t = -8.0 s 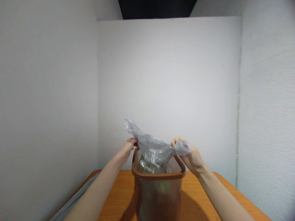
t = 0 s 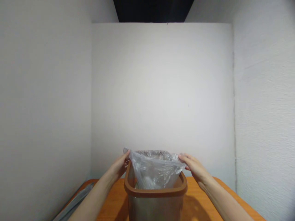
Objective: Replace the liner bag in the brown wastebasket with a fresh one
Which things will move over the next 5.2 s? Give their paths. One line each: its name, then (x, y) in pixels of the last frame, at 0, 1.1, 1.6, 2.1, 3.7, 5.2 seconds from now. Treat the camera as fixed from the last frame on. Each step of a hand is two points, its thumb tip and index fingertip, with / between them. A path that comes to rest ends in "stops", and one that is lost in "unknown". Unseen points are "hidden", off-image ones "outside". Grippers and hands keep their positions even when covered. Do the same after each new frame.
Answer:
filled translucent trash bag: (156, 178) (153, 172) (152, 172) (154, 177) (158, 185) (148, 189)
right hand: (177, 156)/(177, 160) (177, 145)/(173, 146) (177, 138)/(179, 141) (168, 143)/(167, 145) (167, 146)/(164, 150) (149, 163)/(149, 161)

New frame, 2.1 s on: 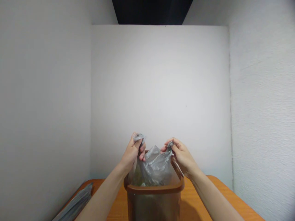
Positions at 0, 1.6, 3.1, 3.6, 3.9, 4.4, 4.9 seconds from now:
filled translucent trash bag: (153, 174) (157, 182) (147, 186) (175, 120) (218, 155) (240, 208) outside
brown wastebasket: (154, 196) (154, 196) (154, 196) (154, 196) (154, 196) (155, 201) (155, 183)
left hand: (145, 136)/(142, 142) (158, 159)/(156, 164) (152, 133)/(153, 138) (128, 143)/(126, 142) (132, 155)/(129, 158) (138, 165)/(136, 175) (132, 190)/(132, 193)
right hand: (167, 142)/(166, 144) (165, 144)/(163, 149) (149, 161)/(148, 160) (197, 95)/(191, 102) (217, 122)/(215, 130) (228, 183)/(228, 182) outside

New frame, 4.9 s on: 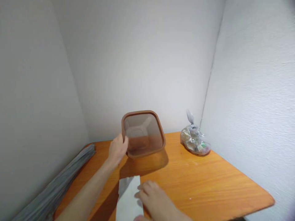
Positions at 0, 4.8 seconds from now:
brown wastebasket: (143, 134) (164, 157)
left hand: (126, 137)/(126, 139) (143, 163)/(157, 142)

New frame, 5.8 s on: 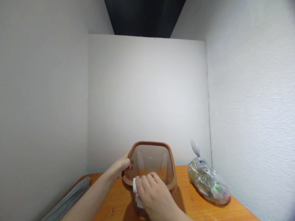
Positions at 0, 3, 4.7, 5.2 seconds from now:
brown wastebasket: (150, 174) (144, 178) stops
fresh gray liner bag: (68, 201) (136, 140) (145, 187) (150, 179)
white paper towel: (137, 192) (129, 219) hidden hidden
left hand: (133, 167)/(135, 155) (153, 161)/(168, 155) (119, 215)/(118, 190) (113, 171)/(113, 179)
right hand: (137, 191)/(135, 179) (183, 218)/(173, 204) unknown

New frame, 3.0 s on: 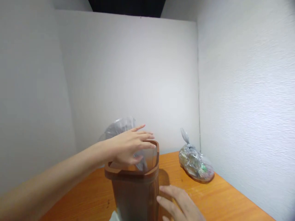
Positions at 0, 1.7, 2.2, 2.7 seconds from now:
fresh gray liner bag: (123, 135) (137, 179) (140, 172) (141, 164)
left hand: (140, 155)/(155, 148) (108, 211)/(106, 187) (98, 171)/(99, 178) (100, 169)/(107, 164)

